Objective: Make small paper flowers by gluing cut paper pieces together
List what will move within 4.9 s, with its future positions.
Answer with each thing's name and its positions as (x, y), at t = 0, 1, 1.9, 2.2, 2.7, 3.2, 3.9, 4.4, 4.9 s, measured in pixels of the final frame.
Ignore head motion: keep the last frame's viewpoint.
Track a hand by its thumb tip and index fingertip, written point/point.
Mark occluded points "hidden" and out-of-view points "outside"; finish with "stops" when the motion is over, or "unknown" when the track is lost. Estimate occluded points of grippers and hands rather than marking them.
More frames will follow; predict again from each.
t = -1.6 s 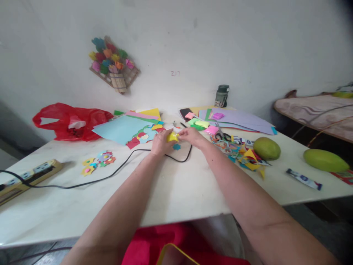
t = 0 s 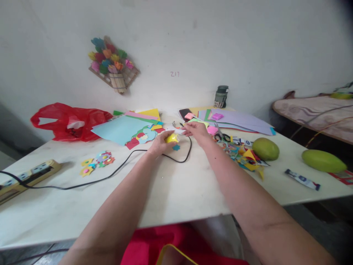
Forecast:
yellow clay packet: (173, 138) (190, 139) (205, 136) stops
left hand: (177, 143)/(175, 132) (196, 136)/(191, 133) (165, 131)/(162, 131) (166, 135)/(166, 135) (166, 136)/(166, 136) (166, 136)/(166, 136) (166, 137)/(166, 136) (175, 144)/(169, 145) (174, 146)/(172, 146)
right hand: (185, 126)/(184, 126) (201, 113)/(201, 120) (178, 132)/(181, 133) (179, 131)/(180, 135) (180, 131)/(179, 133) (183, 132)/(179, 132) (183, 132)/(179, 132) (179, 135)/(179, 135) (178, 134)/(180, 136)

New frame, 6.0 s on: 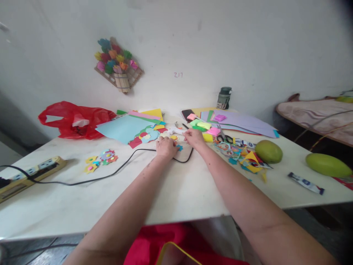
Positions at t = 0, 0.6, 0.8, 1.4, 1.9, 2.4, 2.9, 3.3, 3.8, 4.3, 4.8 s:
small blue paper flower: (179, 148) (180, 148) (181, 148) (182, 149) (179, 143) (178, 139) (176, 137) (174, 136) stops
left hand: (179, 147)/(174, 146) (179, 148)/(177, 147) (180, 148)/(177, 147) (181, 149)/(178, 148) (179, 145)/(177, 139) (181, 139)/(179, 141) (178, 135)/(175, 140) (179, 135)/(175, 139) (177, 135)/(174, 139) stops

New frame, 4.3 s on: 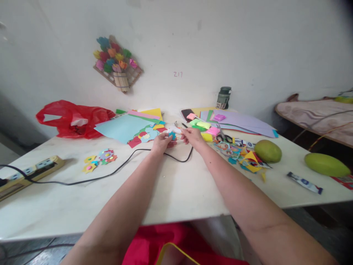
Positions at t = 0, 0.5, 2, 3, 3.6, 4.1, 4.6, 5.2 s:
right hand: (179, 129)/(181, 135) (180, 134)/(182, 133) (181, 133)/(183, 136) (181, 134)/(182, 135) (183, 133)/(181, 135) (181, 134)/(181, 136) (178, 137)/(181, 138) (181, 135)/(179, 137)

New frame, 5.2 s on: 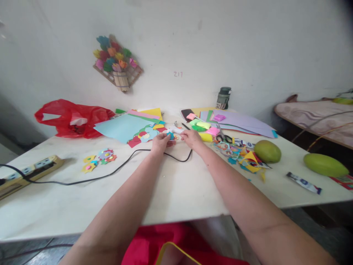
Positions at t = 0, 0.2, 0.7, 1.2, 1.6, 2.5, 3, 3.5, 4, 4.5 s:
small blue paper flower: (171, 135) (171, 135) (168, 134) (167, 133) (167, 133) (166, 132) (160, 129) (168, 134) stops
white hot glue gun: (176, 130) (176, 130) (176, 130) (176, 130) (176, 130) (174, 128) (181, 119) (189, 124) (188, 128) (191, 128)
left hand: (172, 134)/(171, 136) (172, 134)/(171, 136) (169, 132)/(168, 134) (167, 130)/(167, 133) (167, 131)/(165, 133) (166, 133)/(163, 133) (160, 130)/(158, 131) (169, 136)/(167, 135) stops
right hand: (181, 135)/(179, 137) (181, 138)/(178, 136) (182, 140)/(178, 139) (180, 143)/(180, 144) (182, 142)/(179, 143) (178, 133)/(177, 127) (180, 124)/(180, 121) (184, 132)/(189, 134) (185, 134)/(190, 140) (186, 136)/(191, 140)

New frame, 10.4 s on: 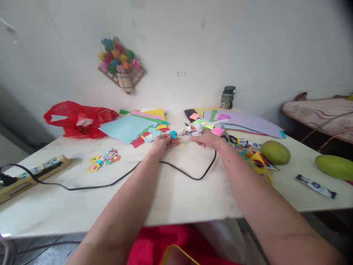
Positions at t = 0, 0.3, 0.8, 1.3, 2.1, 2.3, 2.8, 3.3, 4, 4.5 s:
left hand: (173, 136)/(174, 136) (173, 136)/(174, 137) (172, 136)/(173, 136) (172, 136)/(174, 136) (173, 136)/(173, 136) (173, 136)/(173, 136) (174, 137)/(173, 135) (174, 137)/(173, 135) (174, 136)/(173, 134) (169, 133)/(166, 133)
right hand: (189, 139)/(196, 141) (188, 139)/(197, 142) (189, 139)/(197, 141) (188, 139)/(197, 142) (189, 138)/(197, 141) (190, 136)/(197, 140) (189, 137)/(197, 141) (189, 138)/(197, 142) (192, 132)/(199, 136) (193, 137)/(191, 132)

